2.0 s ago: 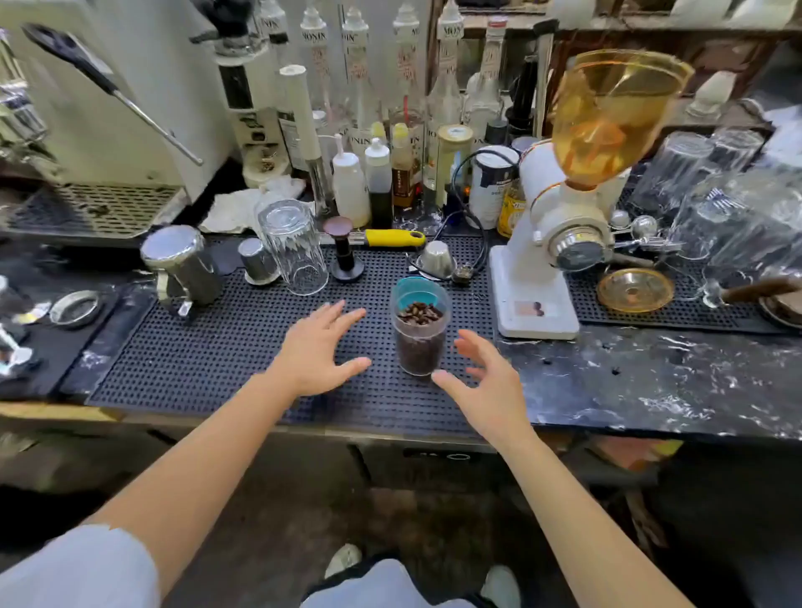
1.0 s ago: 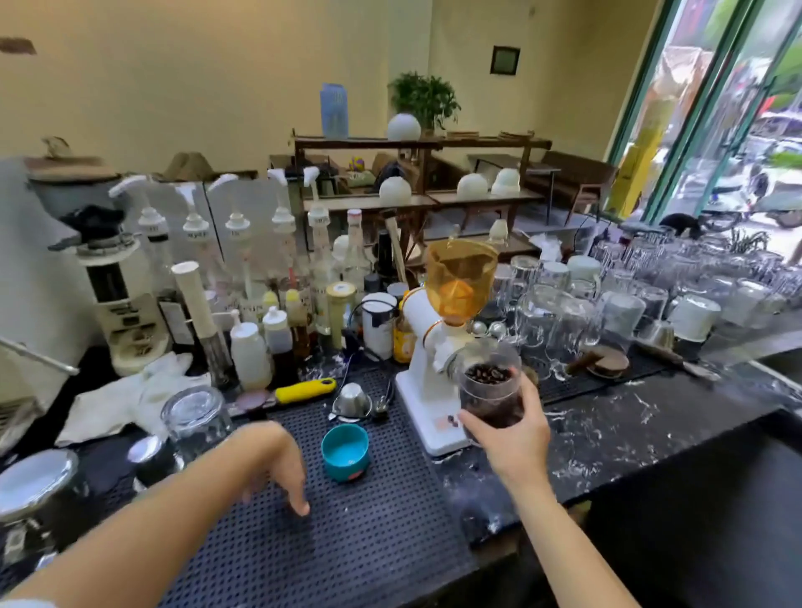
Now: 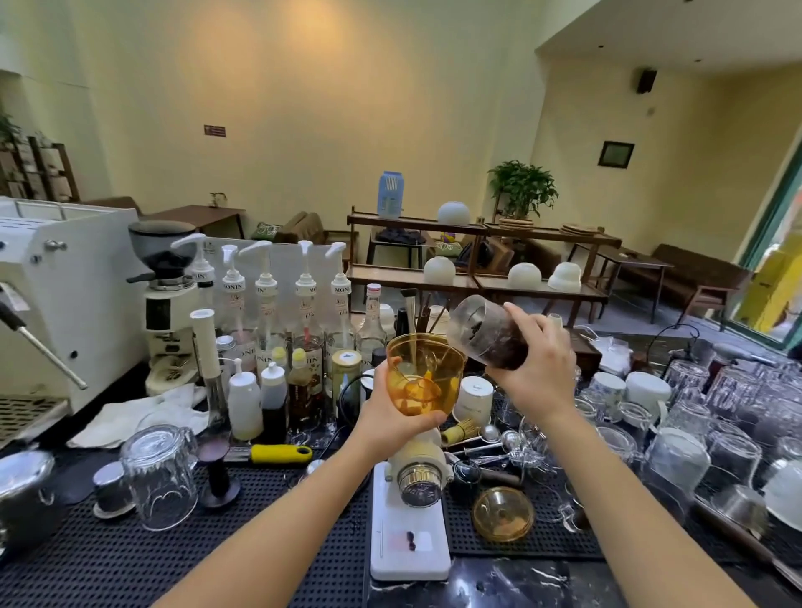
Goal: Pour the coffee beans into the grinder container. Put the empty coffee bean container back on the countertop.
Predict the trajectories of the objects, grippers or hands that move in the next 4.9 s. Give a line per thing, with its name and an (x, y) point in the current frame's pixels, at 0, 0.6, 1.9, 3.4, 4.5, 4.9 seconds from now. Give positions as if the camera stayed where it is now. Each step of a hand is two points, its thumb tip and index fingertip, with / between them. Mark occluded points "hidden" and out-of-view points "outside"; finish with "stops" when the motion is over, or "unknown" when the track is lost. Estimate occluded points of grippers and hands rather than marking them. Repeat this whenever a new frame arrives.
clear plastic coffee bean container: (489, 333) (489, 329) (484, 323) (462, 422) (305, 400) (305, 402)
left hand: (446, 417)/(403, 359) (445, 416)/(401, 359) (444, 416)/(401, 357) (244, 581)/(257, 516) (204, 592)/(222, 525) (203, 593)/(223, 526)
right hand: (485, 363)/(507, 306) (503, 352)/(501, 297) (506, 341)/(491, 290) (438, 461)/(465, 382) (288, 406)/(327, 393) (295, 419)/(319, 421)

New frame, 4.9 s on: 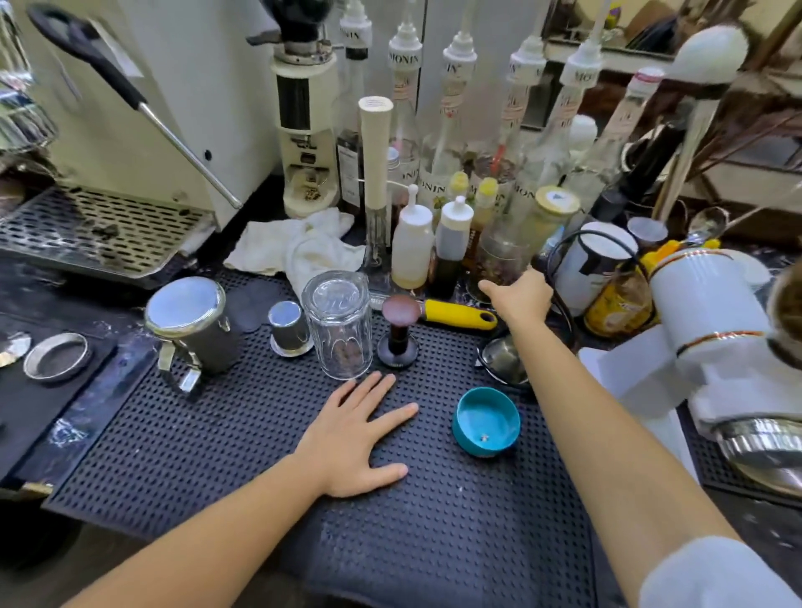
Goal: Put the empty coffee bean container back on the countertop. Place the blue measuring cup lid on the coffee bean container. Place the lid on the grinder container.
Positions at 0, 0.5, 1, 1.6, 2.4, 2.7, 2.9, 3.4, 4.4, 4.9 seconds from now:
clear plastic coffee bean container: (501, 259) (512, 271) (508, 258) (504, 243) (497, 255) (495, 257) (494, 259) (495, 262) stops
blue measuring cup lid: (486, 421) (484, 421) (492, 271) (514, 210) (509, 230) (503, 241) (504, 243) (502, 225) stops
amber grinder lid: (772, 474) (772, 474) (772, 474) (772, 474) (772, 474) (772, 474) (772, 474) (772, 474) (791, 460) outside
left hand: (409, 465)/(418, 397) (507, 458)/(471, 383) (485, 308)/(499, 234) (491, 220)/(540, 190) (533, 221)/(551, 216) (536, 223)/(534, 224) (537, 225)/(533, 224) (580, 270)/(568, 258) outside outside/(801, 326)
right hand: (480, 278)/(507, 285) (530, 464)/(551, 434) (497, 461)/(522, 411) (481, 260)/(525, 257) (474, 262)/(522, 252) (473, 262)/(521, 251) (473, 263)/(521, 252) (502, 297)/(523, 292) outside/(798, 488) outside

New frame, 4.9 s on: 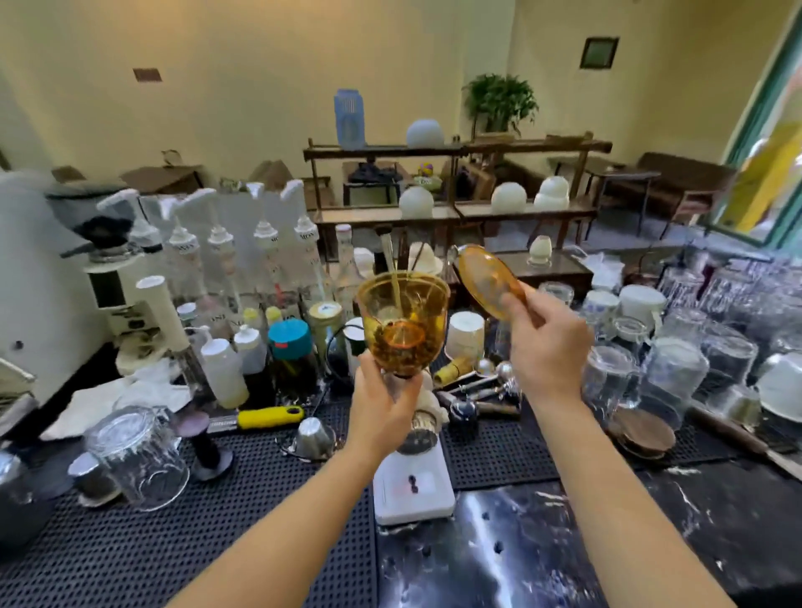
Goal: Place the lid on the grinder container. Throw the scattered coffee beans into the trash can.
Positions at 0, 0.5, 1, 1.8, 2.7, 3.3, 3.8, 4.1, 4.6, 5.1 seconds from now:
amber grinder lid: (489, 282) (394, 288) (387, 290) (403, 292) (403, 292) (403, 292) (403, 292) (403, 292) hidden hidden
left hand: (418, 371)/(394, 354) (419, 371)/(387, 350) (420, 371)/(387, 350) (383, 400)/(375, 369) (425, 540)/(428, 539) (417, 481)/(405, 464) (416, 474)/(411, 477) (408, 467)/(403, 480) (654, 549)/(645, 576) outside
right hand: (507, 295)/(506, 280) (410, 309)/(412, 291) (363, 268)/(377, 222) (481, 328)/(488, 316) (501, 531)/(507, 535) (485, 503)/(486, 511) (483, 501)/(481, 506) (489, 494)/(490, 505) (757, 602)/outside outside

